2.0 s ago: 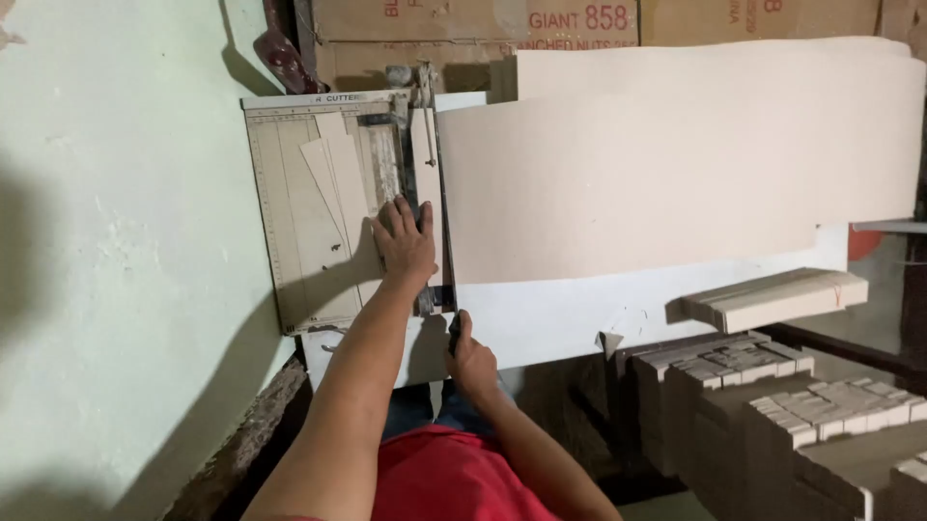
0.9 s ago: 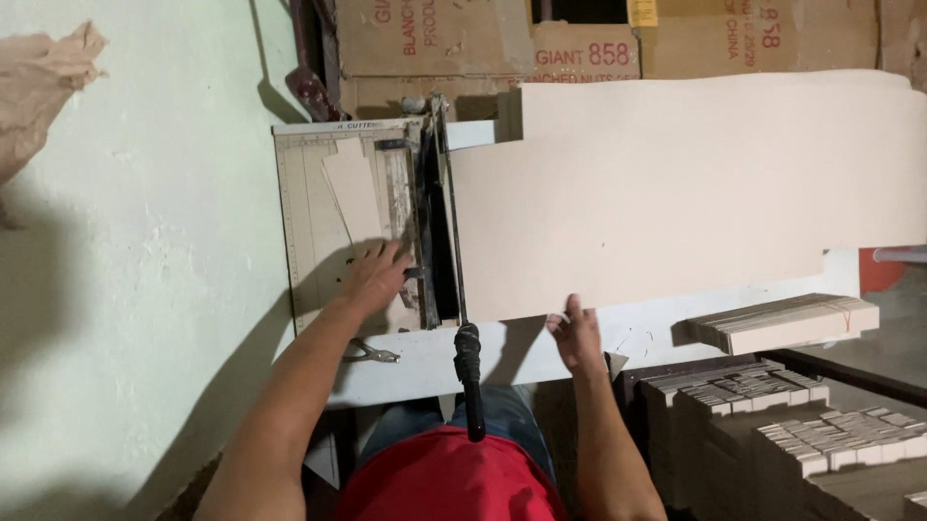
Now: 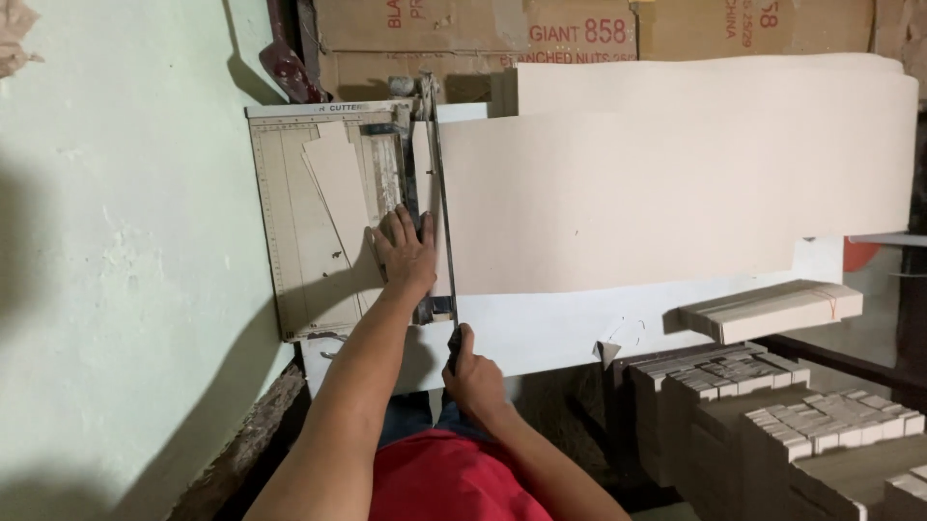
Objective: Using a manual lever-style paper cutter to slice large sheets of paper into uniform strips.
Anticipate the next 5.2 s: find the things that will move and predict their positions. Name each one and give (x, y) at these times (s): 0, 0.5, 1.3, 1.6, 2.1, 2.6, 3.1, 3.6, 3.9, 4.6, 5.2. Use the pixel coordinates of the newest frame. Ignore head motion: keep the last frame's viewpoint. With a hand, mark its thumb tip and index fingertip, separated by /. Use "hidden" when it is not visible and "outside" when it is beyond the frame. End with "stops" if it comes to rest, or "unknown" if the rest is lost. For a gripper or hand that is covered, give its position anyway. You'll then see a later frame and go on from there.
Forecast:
cream paper strip: hidden (434, 210) (340, 215) (340, 215) (340, 215) (340, 215) hidden hidden hidden hidden hidden
cream paper strip: hidden hidden hidden hidden (428, 204) (417, 246) (344, 221) (344, 211) stops
left hand: (429, 275)/(425, 215) (425, 269)/(445, 243) (440, 275)/(433, 218) (435, 282)/(422, 219) (439, 279)/(427, 214) (441, 293)/(438, 303) (367, 280)/(369, 252) (365, 254)/(336, 211) (377, 251)/(359, 205) (429, 280)/(425, 212) (428, 279)/(426, 216)
right hand: (451, 367)/(466, 327) (465, 345)/(473, 319) (537, 288)/(532, 291) (491, 315)/(494, 308) (449, 361)/(464, 319) (474, 251)/(477, 236) (451, 283)/(454, 268) (577, 280)/(577, 290) (531, 292)/(527, 299) (429, 368)/(462, 322) (441, 357)/(457, 325)

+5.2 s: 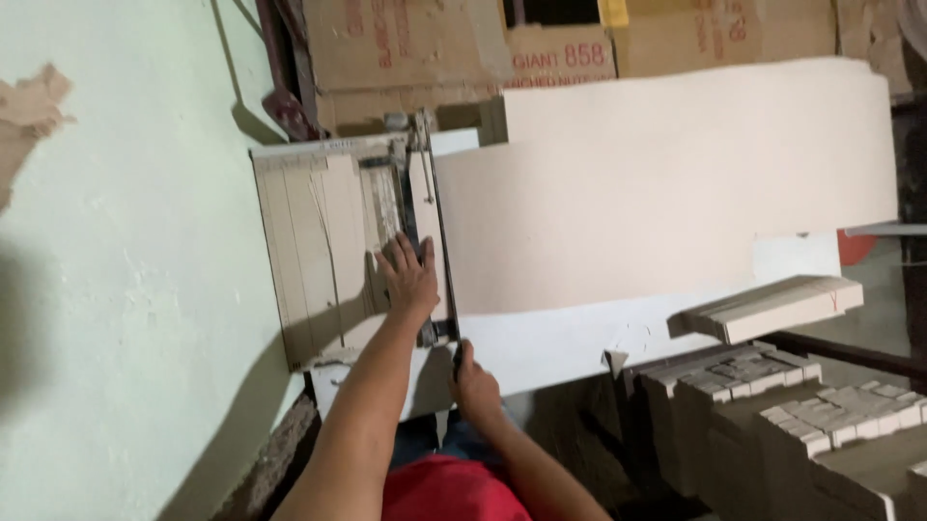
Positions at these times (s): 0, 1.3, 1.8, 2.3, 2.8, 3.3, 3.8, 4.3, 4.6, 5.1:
cutter blade lever with black handle: (448, 275) (458, 296) stops
large cream paper sheet: (597, 224) (586, 222) (590, 223) (590, 223) (590, 223) (607, 237) (735, 164) (612, 216) (612, 216) (623, 216)
cream paper strip: hidden hidden hidden (438, 233) (361, 254) (354, 245) (348, 251) stops
left hand: (435, 302)/(430, 242) (445, 300)/(431, 244) (441, 308)/(430, 239) (456, 302)/(455, 256) (406, 319)/(398, 310) (375, 283)/(340, 254) (370, 288)/(333, 258) (407, 383)/(399, 362) (405, 407)/(399, 386) (386, 422)/(379, 396)
right hand: (454, 379)/(467, 346) (526, 302)/(521, 311) (442, 391)/(475, 336) (459, 381)/(480, 344) (567, 318)/(579, 320) (683, 305)/(688, 308) outside/(926, 148) (629, 238)/(617, 219) (546, 360)/(548, 349) (545, 291)/(547, 293)

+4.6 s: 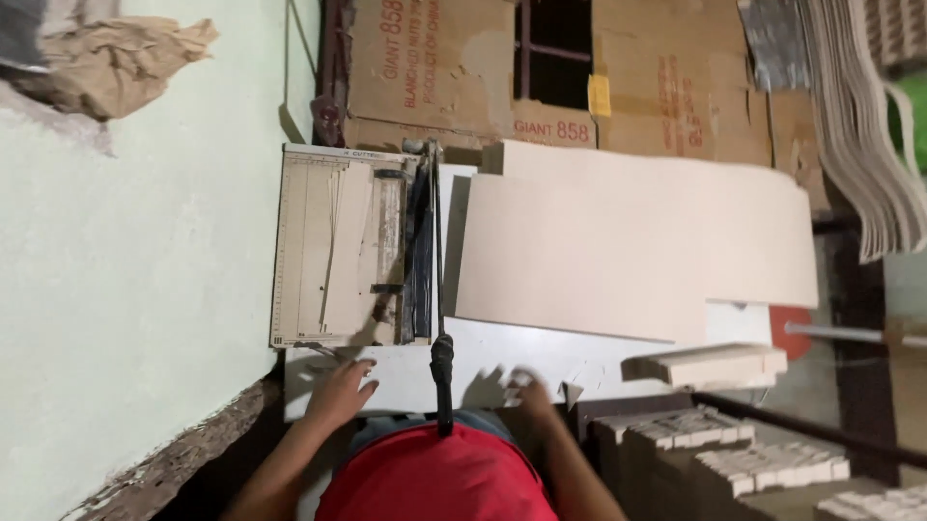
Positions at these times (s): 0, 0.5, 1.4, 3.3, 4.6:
large cream paper sheet: (584, 258) (591, 260) (547, 256) (551, 244) (531, 246)
cream paper strip: hidden hidden hidden (400, 265) (349, 228)
left hand: (378, 383)/(375, 366) (361, 386)/(357, 366) (407, 317)/(407, 297) (413, 299)/(398, 310) (412, 283)/(410, 242)
right hand: (509, 377)/(512, 368) (517, 308)/(519, 312) (476, 316)/(479, 322) (443, 286)/(443, 276) (486, 311)/(487, 314)

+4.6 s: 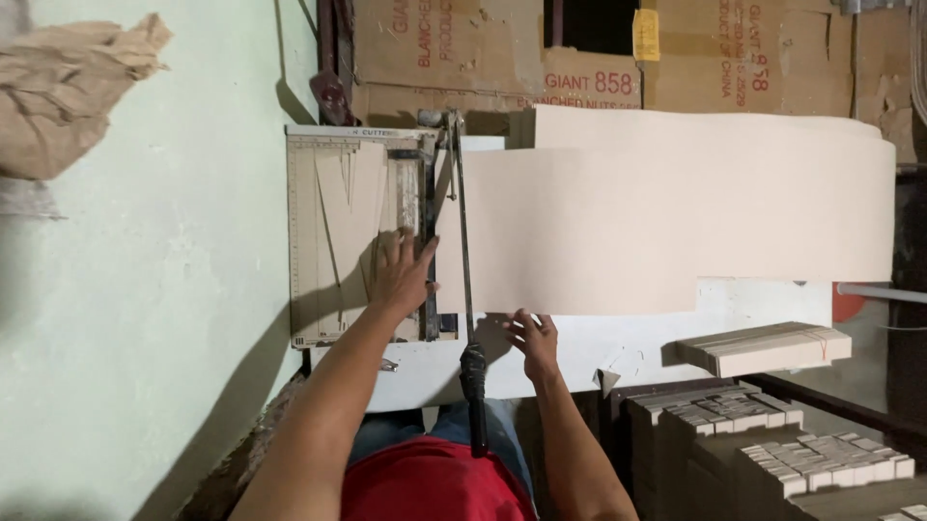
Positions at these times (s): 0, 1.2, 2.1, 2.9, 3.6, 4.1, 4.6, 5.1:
cutter blade lever with black handle: (466, 289) (466, 289) (466, 289) (460, 264) (464, 290) stops
large cream paper sheet: (568, 232) (587, 228) (570, 230) (578, 230) (578, 230) (586, 252) (567, 238) (572, 237)
cream paper strip: hidden (445, 236) (363, 221) (363, 221) (363, 221) hidden hidden hidden
cream paper strip: hidden hidden hidden (444, 220) (445, 245) (368, 223) stops
left hand: (437, 285)/(433, 239) (450, 288)/(457, 271) (453, 291)/(445, 238) (441, 295)/(443, 237) (469, 310)/(456, 313) (401, 294)/(397, 273) (457, 298)/(447, 239) (447, 299)/(445, 238)
right hand: (519, 309)/(519, 309) (496, 341)/(491, 330) (522, 302)/(517, 307) (458, 373)/(470, 341) (498, 342)/(495, 331) (549, 322)/(551, 332) (521, 313)/(517, 313) (497, 323)/(496, 330)

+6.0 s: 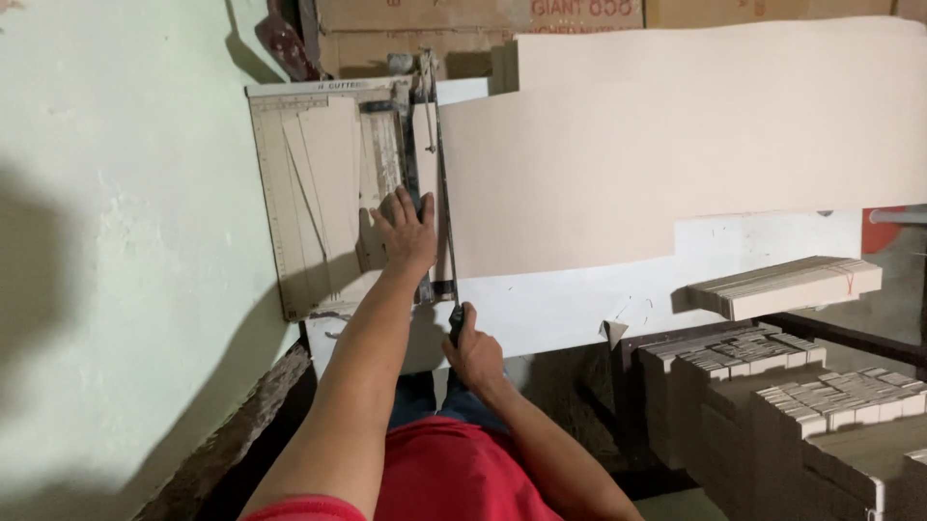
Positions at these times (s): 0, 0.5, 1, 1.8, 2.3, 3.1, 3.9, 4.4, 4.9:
large cream paper sheet: (561, 179) (561, 179) (561, 179) (559, 201) (534, 178) (545, 174) (554, 179) (533, 177) (535, 174)
cream paper strip: (427, 181) (427, 181) (434, 192) (333, 177) (321, 185) (321, 185) hidden hidden hidden
cream paper strip: hidden hidden hidden hidden hidden (426, 178) (330, 192) (323, 185) (323, 185)
left hand: (431, 256)/(428, 193) (431, 259)/(427, 198) (430, 269)/(438, 226) (356, 198)/(305, 163) (401, 208)/(383, 155) (428, 248)/(423, 187) (351, 257)/(359, 248) (433, 254)/(425, 195) (428, 262)/(426, 190)
right hand: (447, 337)/(468, 303) (447, 343)/(466, 307) (448, 337)/(471, 301) (560, 276)/(564, 294) (510, 260)/(505, 266) (452, 339)/(465, 299) (545, 257)/(543, 269) (507, 258)/(504, 268) (431, 351)/(467, 296)

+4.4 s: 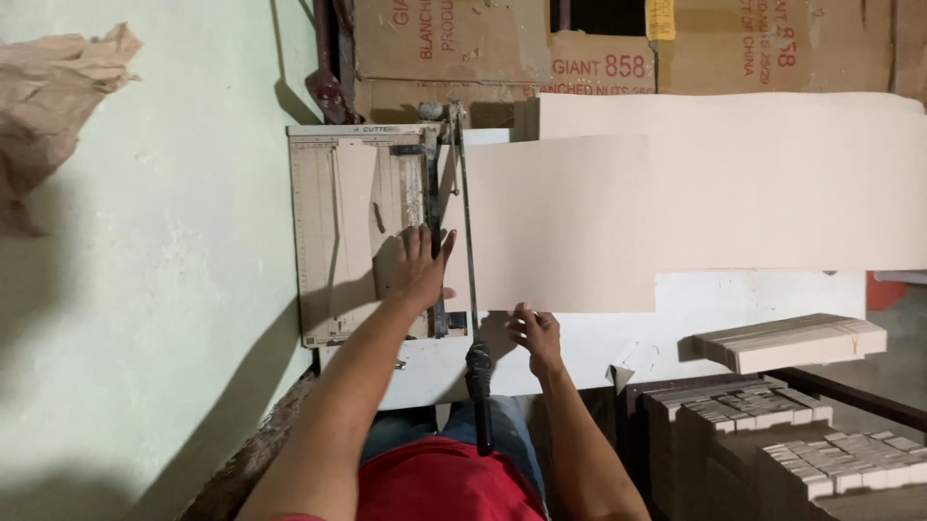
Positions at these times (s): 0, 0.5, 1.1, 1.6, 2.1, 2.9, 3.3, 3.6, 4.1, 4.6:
cutter blade lever with black handle: (471, 282) (468, 273) (464, 264) (473, 281) (473, 281) (469, 274) (468, 273) (469, 270) (472, 282) (472, 282)
large cream paper sheet: (550, 224) (553, 222) (553, 222) (553, 222) (541, 238) (544, 227) (544, 227) (544, 227) (544, 227) (529, 239)
cream paper strip: hidden hidden (447, 216) (399, 234) (359, 220) (357, 223) (357, 223) (357, 223) hidden hidden
cream paper strip: hidden hidden hidden hidden hidden hidden (451, 227) (451, 227) (372, 226) (353, 221)
left hand: (453, 291)/(448, 235) (446, 298)/(449, 230) (446, 296)/(447, 232) (430, 307)/(427, 306) (392, 262)/(368, 218) (449, 292)/(446, 228) (445, 291)/(447, 228) (442, 286)/(452, 231) (424, 298)/(412, 297) (418, 276)/(425, 254)
right hand: (522, 299)/(518, 307) (446, 386)/(483, 334) (463, 374)/(480, 334) (533, 311)/(535, 320) (532, 318)/(532, 326) (441, 388)/(482, 329) (462, 376)/(479, 334) (462, 376)/(481, 333) (533, 315)/(539, 323) (529, 314)/(531, 322)

